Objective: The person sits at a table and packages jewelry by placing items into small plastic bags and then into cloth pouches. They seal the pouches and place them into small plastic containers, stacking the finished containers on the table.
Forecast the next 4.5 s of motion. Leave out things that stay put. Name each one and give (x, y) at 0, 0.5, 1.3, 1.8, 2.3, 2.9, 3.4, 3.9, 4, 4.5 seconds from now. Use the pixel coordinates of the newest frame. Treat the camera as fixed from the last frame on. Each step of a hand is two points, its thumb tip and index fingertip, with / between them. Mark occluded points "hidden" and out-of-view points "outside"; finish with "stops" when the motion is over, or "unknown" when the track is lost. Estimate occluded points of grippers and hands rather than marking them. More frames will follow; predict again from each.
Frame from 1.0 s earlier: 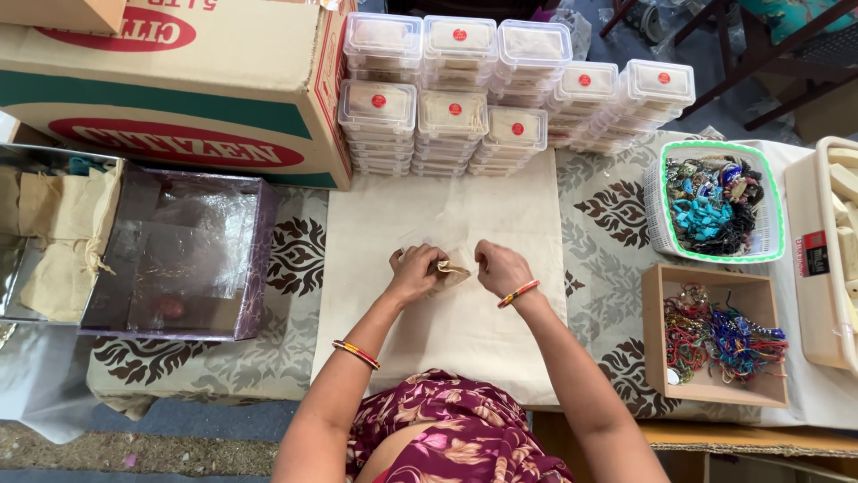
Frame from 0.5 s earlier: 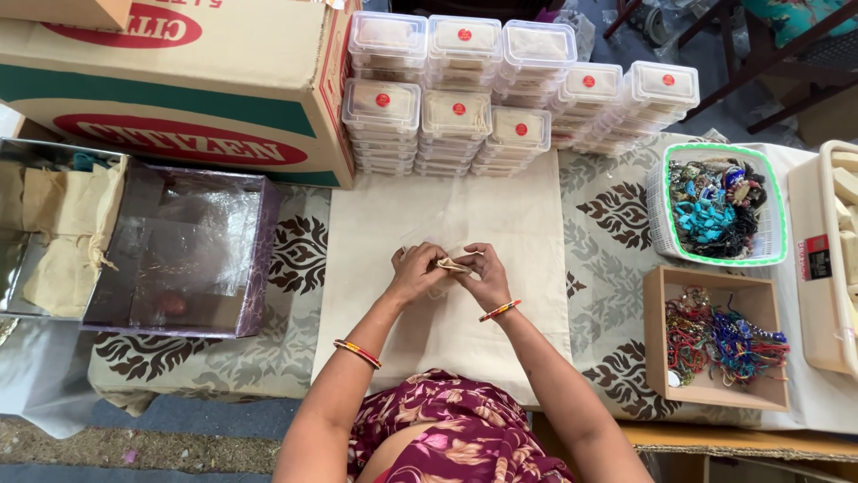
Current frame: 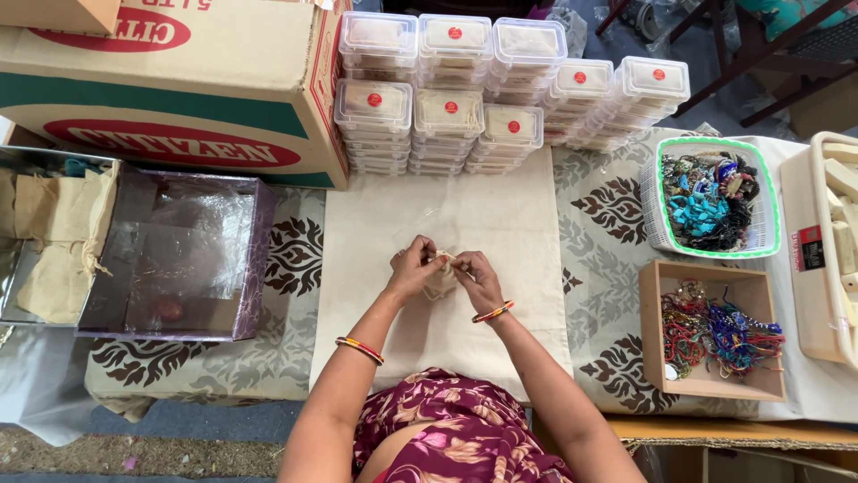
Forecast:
left hand: (447, 258)/(436, 252) (449, 257)/(448, 254) (447, 278)/(443, 264) (431, 300)/(457, 240) (443, 298)/(439, 266) (437, 276)/(427, 275) (436, 275)/(400, 230) (427, 313)/(433, 289) (432, 304)/(434, 282) (439, 284)/(440, 268)
right hand: (455, 272)/(456, 264) (443, 283)/(453, 274) (448, 287)/(458, 269) (467, 275)/(456, 264) (457, 291)/(452, 269) (455, 273)/(455, 269) (445, 287)/(477, 236) (461, 311)/(456, 283) (467, 298)/(462, 271) (474, 285)/(467, 265)

